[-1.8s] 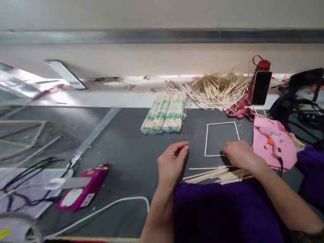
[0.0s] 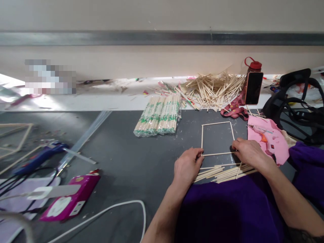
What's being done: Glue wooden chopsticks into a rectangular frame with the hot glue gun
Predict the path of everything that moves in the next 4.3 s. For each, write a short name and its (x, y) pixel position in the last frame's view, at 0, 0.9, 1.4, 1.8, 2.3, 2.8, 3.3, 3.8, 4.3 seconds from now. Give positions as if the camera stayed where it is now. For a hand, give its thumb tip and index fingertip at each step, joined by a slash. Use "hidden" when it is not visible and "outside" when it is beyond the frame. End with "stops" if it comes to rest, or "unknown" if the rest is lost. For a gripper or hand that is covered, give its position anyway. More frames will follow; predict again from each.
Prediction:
left hand: (201, 157)/(203, 153) (199, 158)/(201, 153) (201, 136)/(200, 133) (200, 129)/(202, 126) (200, 128)/(202, 122) stops
right hand: (237, 152)/(235, 150) (230, 151)/(228, 150) (236, 135)/(235, 133) (235, 124)/(233, 123) (234, 125)/(233, 126) (234, 126)/(233, 127) (235, 124)/(231, 122) (234, 124)/(231, 124) (234, 124)/(232, 125)

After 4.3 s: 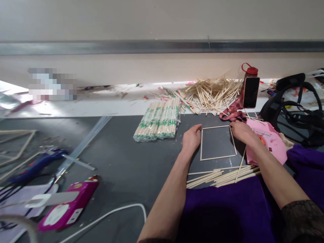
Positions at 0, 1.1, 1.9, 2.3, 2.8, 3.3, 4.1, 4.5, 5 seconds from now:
left hand: (198, 131)/(201, 126) (199, 163)/(201, 151) (199, 160)/(201, 151) (199, 161)/(201, 151) (200, 160)/(202, 150) (189, 165)/(192, 160) (191, 180)/(194, 183) (190, 179)/(191, 184) (193, 182)/(193, 186)
right hand: (232, 128)/(231, 128) (238, 156)/(235, 152) (235, 155)/(235, 153) (235, 154)/(235, 153) (235, 155)/(234, 153) (221, 172)/(219, 172) (219, 173)/(218, 175) (220, 173)/(219, 175) (219, 176)/(219, 178)

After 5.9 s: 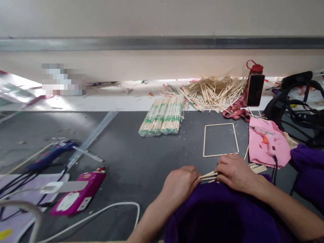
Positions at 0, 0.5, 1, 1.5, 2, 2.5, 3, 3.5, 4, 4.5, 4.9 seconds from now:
bunch of bare wooden chopsticks: (208, 176) (211, 174) (211, 174) (210, 167) (204, 168) (205, 172) (206, 179) stops
small bunch of bare wooden chopsticks: (257, 168) (257, 168) (257, 168) (257, 168) (257, 168) (257, 168) (257, 168) (234, 176) (234, 178) (233, 175) (228, 161)
single wooden chopstick: (247, 152) (247, 152) (247, 152) (247, 152) (247, 152) (239, 171) (243, 162) (239, 154) stops
left hand: (200, 177)/(198, 183) (201, 179)/(198, 185) (195, 179)/(201, 179) (200, 171)/(204, 169) (199, 173)/(203, 177) (198, 174)/(199, 178) (197, 178)/(199, 182) (196, 178)/(198, 182) (194, 180)/(196, 183) (195, 179)/(197, 183) (198, 180)/(203, 171)
right hand: (217, 176)/(219, 174) (222, 176)/(223, 177) (223, 174)/(224, 177) (227, 164)/(223, 170) (235, 162)/(231, 167) (243, 161)/(236, 165) (248, 168)/(247, 172) (246, 171)/(243, 172) (245, 175)/(242, 174) (248, 169)/(247, 173) (235, 170)/(238, 175)

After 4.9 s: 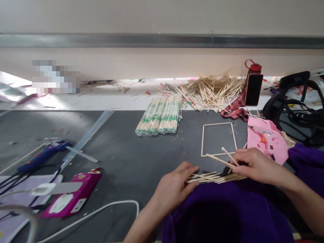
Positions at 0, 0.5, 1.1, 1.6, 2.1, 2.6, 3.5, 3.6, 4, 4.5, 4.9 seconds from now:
bunch of bare wooden chopsticks: (204, 178) (196, 182) stops
small bunch of bare wooden chopsticks: (226, 161) (186, 161) (155, 152) (160, 144) (179, 138) (177, 142) (197, 159) (197, 161) (197, 165) (191, 173) (186, 180)
single wooden chopstick: hidden hidden hidden (182, 159) (188, 167) (205, 172) stops
left hand: (196, 180)/(202, 171) (193, 164)/(198, 163) (155, 148)/(158, 144) (162, 140)/(164, 152) (183, 138)/(186, 139) (182, 137)/(183, 137) (209, 157)/(206, 165) (210, 156)/(207, 165) (212, 158)/(206, 168) (208, 163)/(207, 167) (204, 166)/(204, 169)
right hand: (234, 169)/(236, 175) (193, 171)/(192, 172) (194, 161)/(194, 163) (191, 161)/(191, 163) (198, 161)/(200, 161) (202, 150)/(201, 152) (210, 136)/(207, 138) (211, 135)/(207, 137) (213, 135)/(210, 139) (211, 138)/(207, 142) (209, 141)/(205, 144)

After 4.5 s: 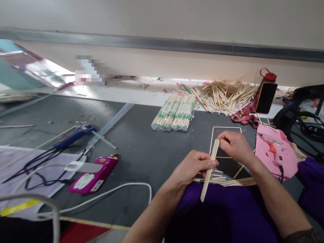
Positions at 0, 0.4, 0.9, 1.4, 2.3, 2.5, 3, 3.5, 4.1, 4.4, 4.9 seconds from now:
small bunch of bare wooden chopsticks: (210, 169) (206, 174) (203, 178) (203, 168) (210, 155) (213, 156) (220, 151) (226, 144) (223, 155) (214, 131) (210, 128)
single wooden chopstick: hidden hidden hidden hidden hidden hidden (206, 156) (191, 161) (181, 172) (172, 181) (172, 181)
left hand: (218, 164)/(215, 168) (213, 166)/(212, 169) (211, 171)/(210, 175) (208, 163)/(208, 164) (214, 156)/(213, 160) (217, 159)/(215, 166) (211, 157)/(212, 163) (189, 163)/(192, 160) (225, 161)/(225, 161) (221, 134)/(218, 136) (219, 135)/(216, 139)
right hand: (221, 140)/(217, 143) (219, 143)/(215, 145) (220, 145)/(215, 149) (219, 149)/(220, 152) (215, 151)/(210, 148) (214, 150)/(213, 154) (221, 144)/(220, 148) (232, 129)/(234, 132) (221, 139)/(220, 140) (220, 142)/(222, 148) (220, 146)/(219, 152)

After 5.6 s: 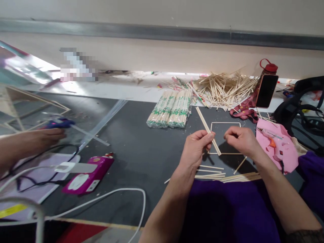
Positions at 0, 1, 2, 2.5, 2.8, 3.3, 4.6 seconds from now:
small bunch of bare wooden chopsticks: (209, 131) (202, 127) (221, 149) (226, 154) (227, 152) (225, 157) (197, 126)
left hand: (216, 134)/(214, 136) (201, 132)/(201, 132) (225, 155)/(222, 157) (230, 161)/(227, 164) (230, 158)/(229, 157) (229, 156)/(226, 159) (198, 130)/(199, 129)
right hand: (227, 138)/(225, 142) (219, 161)/(214, 158) (226, 134)/(224, 135) (226, 133)/(227, 137) (227, 133)/(226, 137) (225, 140)/(224, 147) (219, 149)/(214, 150)

